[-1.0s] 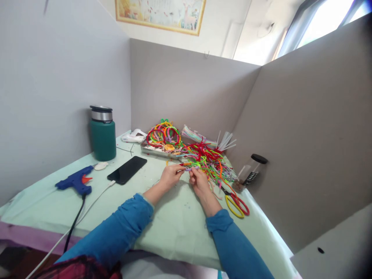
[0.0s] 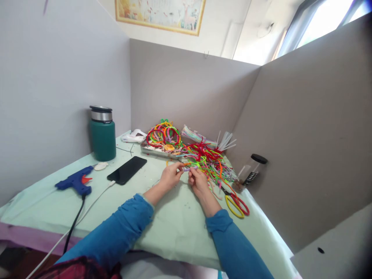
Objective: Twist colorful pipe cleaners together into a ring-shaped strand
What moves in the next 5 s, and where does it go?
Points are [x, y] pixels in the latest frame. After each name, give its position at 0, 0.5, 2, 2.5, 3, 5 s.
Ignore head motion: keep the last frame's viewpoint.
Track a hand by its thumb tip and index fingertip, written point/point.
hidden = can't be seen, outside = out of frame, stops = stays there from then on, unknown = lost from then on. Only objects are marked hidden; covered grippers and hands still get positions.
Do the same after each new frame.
left hand: [182, 172]/[185, 167] [183, 171]/[185, 170] [184, 175]/[182, 179] [181, 179]/[181, 181] [184, 174]/[183, 175] [180, 162]/[179, 162]
right hand: [191, 167]/[193, 172] [191, 167]/[193, 172] [188, 169]/[189, 176] [204, 170]/[206, 173] unknown

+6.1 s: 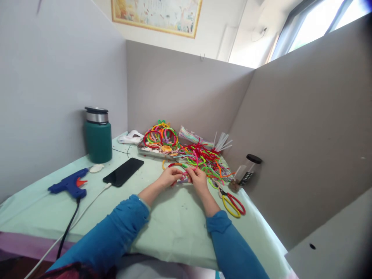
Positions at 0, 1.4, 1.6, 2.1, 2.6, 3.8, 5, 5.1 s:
pink pipe cleaner: [184, 176] [185, 183] [183, 179] [180, 180] [181, 192] [179, 198] [182, 193] [182, 191]
left hand: [186, 175]/[184, 176] [181, 165]/[184, 168] [178, 163]/[180, 166] [177, 164]/[177, 166] [185, 173]/[184, 176] [184, 174]/[182, 177] [181, 171]/[181, 174] [183, 171]/[181, 173]
right hand: [188, 168]/[186, 171] [183, 174]/[184, 184] [180, 178]/[184, 188] [178, 182]/[181, 192] [187, 170]/[187, 169] [186, 172]/[185, 174] stops

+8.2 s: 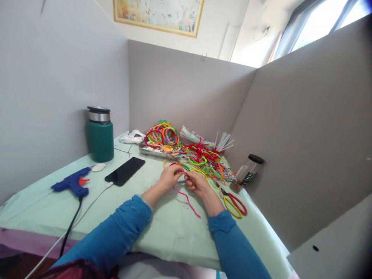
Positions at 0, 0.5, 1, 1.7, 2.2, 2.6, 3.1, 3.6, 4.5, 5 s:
pink pipe cleaner: [185, 195] [185, 194] [186, 194] [186, 193] [186, 194] [182, 194] [185, 194] [184, 196] [182, 192] [175, 186]
left hand: [183, 173]/[184, 174] [183, 173]/[183, 175] [184, 173]/[181, 175] [184, 174]/[184, 173] [185, 173]/[182, 174] [184, 175]/[180, 177] [184, 173]/[183, 172] [184, 177]/[185, 177] [185, 173]/[184, 175] [188, 177]/[187, 180]
right hand: [186, 172]/[186, 175] [185, 174]/[187, 176] [185, 173]/[185, 175] [185, 173]/[185, 176] [184, 175]/[186, 177] [185, 175]/[183, 177] [185, 171]/[186, 175] [185, 176]/[188, 178] [189, 168]/[189, 171] [195, 167]/[196, 171]

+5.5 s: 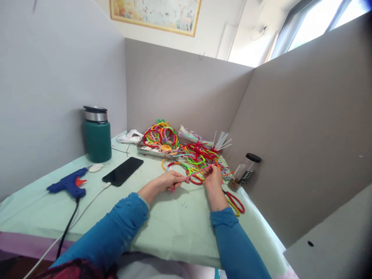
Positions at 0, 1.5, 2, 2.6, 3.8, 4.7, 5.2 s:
pink pipe cleaner: [192, 175] [197, 179] [197, 177] [198, 177] hidden [192, 199] [191, 198]
left hand: [188, 178]/[189, 183] [188, 188]/[186, 189] [186, 182]/[182, 184] [185, 183]/[186, 184] [176, 177]/[178, 177] [181, 169]/[180, 172] [182, 169]/[181, 172]
right hand: [211, 165]/[212, 167] [219, 161]/[219, 168] [223, 162]/[222, 169] [223, 162]/[223, 170] unknown

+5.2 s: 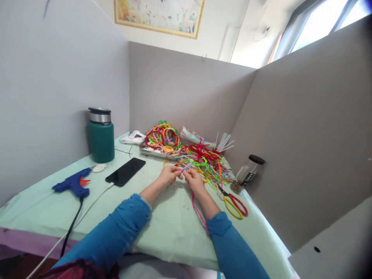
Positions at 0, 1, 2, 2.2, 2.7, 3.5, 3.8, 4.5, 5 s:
pink pipe cleaner: [193, 200] [192, 199] [196, 197] [197, 197] [183, 172] [181, 169] stops

